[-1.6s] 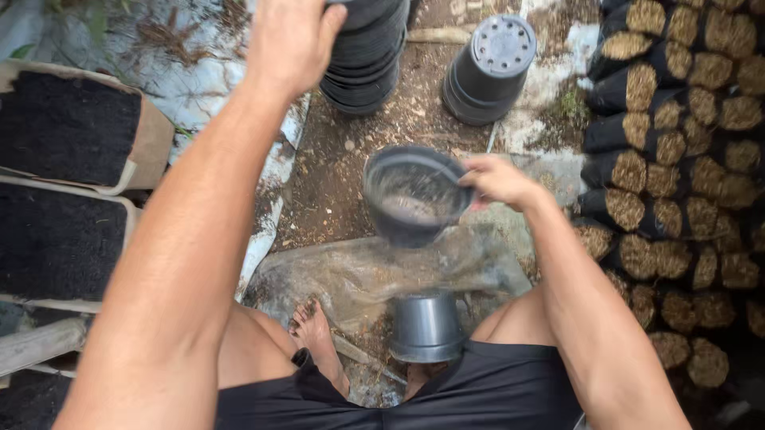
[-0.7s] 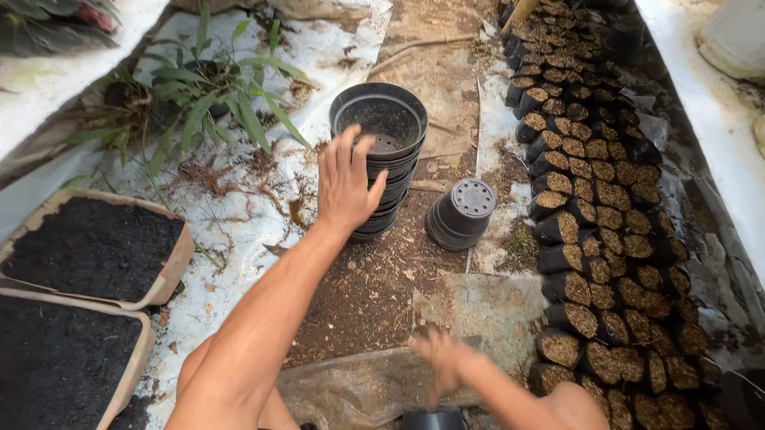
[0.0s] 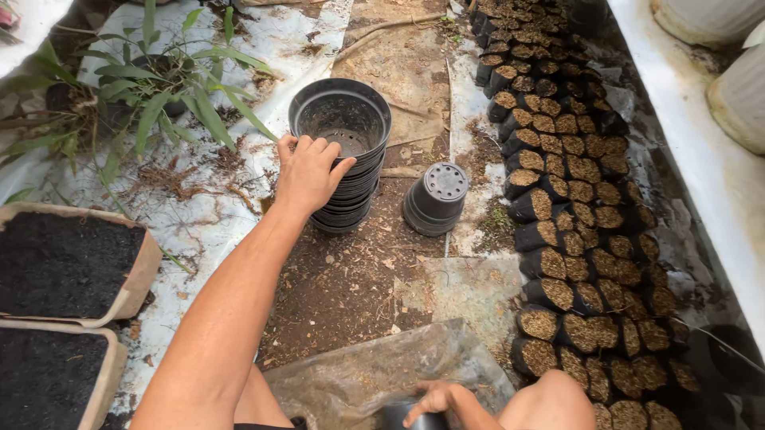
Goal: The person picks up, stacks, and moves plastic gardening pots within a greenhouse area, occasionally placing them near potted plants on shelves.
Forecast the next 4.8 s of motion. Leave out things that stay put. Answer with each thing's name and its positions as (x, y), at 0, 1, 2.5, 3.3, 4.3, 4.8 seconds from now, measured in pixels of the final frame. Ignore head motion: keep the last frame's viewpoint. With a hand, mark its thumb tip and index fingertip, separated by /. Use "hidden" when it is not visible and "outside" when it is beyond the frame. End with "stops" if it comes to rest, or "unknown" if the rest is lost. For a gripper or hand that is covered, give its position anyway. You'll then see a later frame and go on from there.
dark gray plastic pot: (412, 417) (444, 220) hidden hidden hidden hidden
right hand: (415, 421)/(417, 401) (483, 215)/(450, 211) unknown

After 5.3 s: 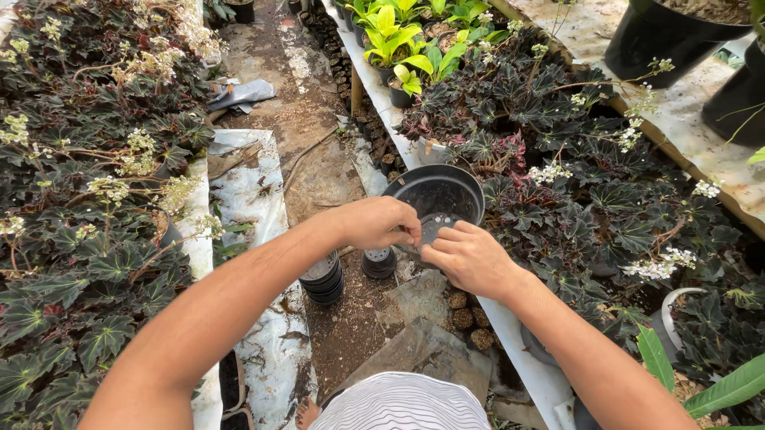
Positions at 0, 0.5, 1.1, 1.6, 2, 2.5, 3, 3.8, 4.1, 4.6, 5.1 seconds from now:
dark gray plastic pot: (435, 205) (462, 216) (469, 230) (445, 244) (463, 238) (439, 242) (437, 229) (439, 190) (437, 185) (459, 206) (465, 188)
left hand: (412, 245)/(417, 243) (434, 232)/(421, 224) (403, 206)/(393, 205) (408, 196)/(412, 206) (418, 212)/(426, 220) (401, 224)/(401, 247) (402, 227)/(400, 222) (399, 233)/(394, 224) (407, 229)/(408, 221) (425, 226)/(416, 233) (420, 247)/(412, 260)
right hand: (444, 268)/(428, 259) (442, 240)/(450, 241) (477, 255)/(477, 249) (471, 300)/(464, 292) (423, 259)/(432, 260) (418, 241)/(426, 249) (407, 243)/(417, 245) (420, 245)/(423, 240) (431, 248)/(437, 244) (434, 240)/(439, 236) (465, 238)/(453, 229)

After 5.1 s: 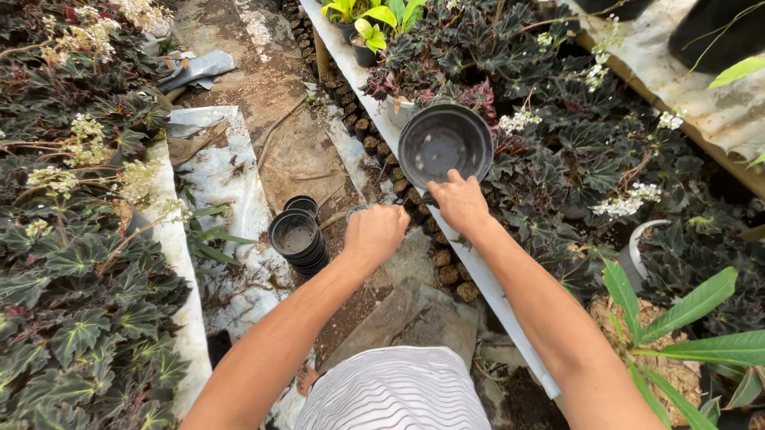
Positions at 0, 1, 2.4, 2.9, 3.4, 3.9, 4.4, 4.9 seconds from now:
dark gray plastic pot: (445, 147) (413, 185) (440, 160) (445, 136) (457, 137) (549, 193) (611, 276) (762, 373)
left hand: (401, 212)/(393, 225) (388, 163)/(383, 172) (391, 162)/(385, 157) (408, 166)/(390, 161) (415, 175)/(399, 177) (495, 178)/(481, 183) (537, 266)/(515, 279) (639, 407)/(598, 398)
right hand: (448, 200)/(435, 191) (451, 228)/(436, 204) (404, 190)/(414, 192) (417, 188)/(420, 183) (437, 189)/(443, 184) (496, 233)/(500, 230) (547, 305)/(553, 305) outside/(685, 429)

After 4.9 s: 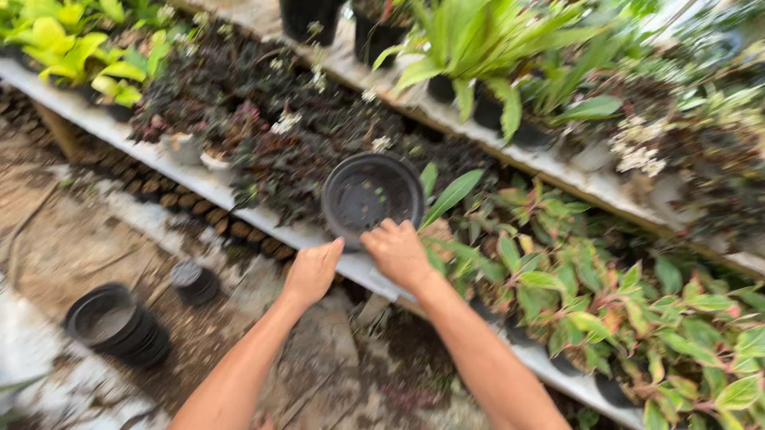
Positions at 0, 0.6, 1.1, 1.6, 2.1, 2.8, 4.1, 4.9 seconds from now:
dark gray plastic pot: (372, 199) (409, 229) (441, 233) (517, 231) (347, 247) (204, 319) (123, 340) (123, 340)
left hand: (339, 246)/(332, 263) (405, 231)/(388, 253) (436, 226)/(416, 245) (315, 250)/(312, 272) (248, 285)/(258, 299) (151, 418)/(174, 423) (184, 332)/(170, 343) (157, 343)/(166, 352)
right hand: (376, 255)/(369, 248) (433, 256)/(433, 249) (444, 242)/(448, 244) (510, 229)/(515, 230) (354, 273)/(358, 264) (165, 335)/(168, 330) (189, 337)/(200, 342) (155, 321)/(166, 334)

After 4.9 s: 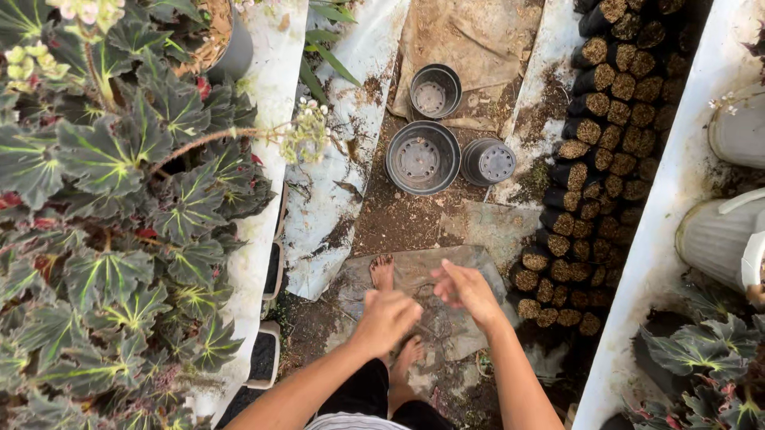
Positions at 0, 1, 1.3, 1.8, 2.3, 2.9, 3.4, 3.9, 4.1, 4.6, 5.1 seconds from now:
tall stack of black pots: (422, 159) (422, 159) (422, 159) (411, 151) (404, 151) (439, 173) stops
black plastic pot with hanging wire: (435, 92) (435, 92) (435, 92) (435, 92) (446, 64) (655, 124) outside outside outside outside outside
left hand: (416, 312)/(410, 318) (352, 243)/(348, 237) (393, 176)/(364, 159) (389, 135)/(391, 122) (383, 141)/(377, 118) (658, 168)/(617, 9) outside outside outside outside outside
right hand: (445, 265)/(433, 278) (468, 310)/(459, 314) (479, 204)/(471, 205) (432, 123)/(437, 126) (458, 97)/(456, 99) (654, 191)/(628, 199) outside outside outside outside outside

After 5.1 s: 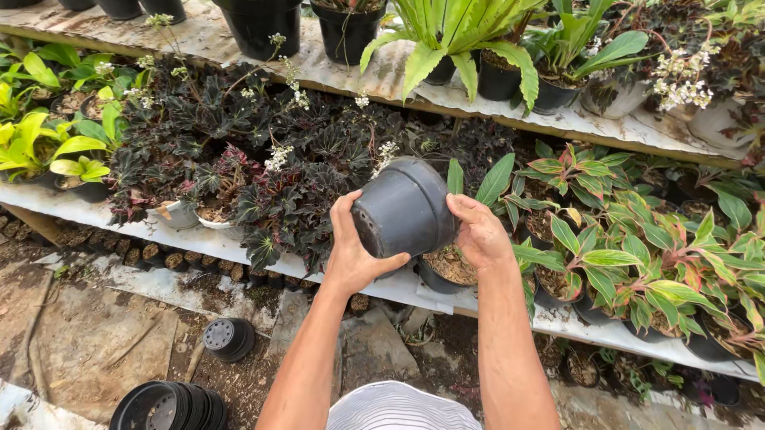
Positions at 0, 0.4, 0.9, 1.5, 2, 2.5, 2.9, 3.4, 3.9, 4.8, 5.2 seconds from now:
black plastic pot with hanging wire: (403, 210) (329, 228) (307, 239) (337, 243) (312, 246) (260, 272) (236, 289) (266, 281) (277, 285) (270, 264) (277, 275)
small dark gray plastic pot: hidden (470, 218) (460, 201) (454, 226) (446, 224) (350, 178) (382, 203) (366, 221) (367, 246) stops
left hand: (407, 261)/(355, 191) (299, 245)/(319, 225) (260, 260)/(299, 238) (292, 259)/(331, 243) (266, 267)/(304, 246) (215, 298)/(252, 272) (192, 317)/(228, 291) (219, 309)/(255, 286) (230, 315)/(272, 286) (366, 355)/(367, 327) (427, 400)/(437, 378)
right hand: (453, 197)/(441, 197) (522, 213)/(511, 215) (453, 220)/(455, 218) (436, 262)/(444, 238) (433, 275)/(449, 249) (359, 213)/(360, 206) (381, 222)/(390, 218) (368, 226)/(379, 229) (361, 239)/(365, 229) (289, 232)/(295, 240) (273, 244)/(283, 245)

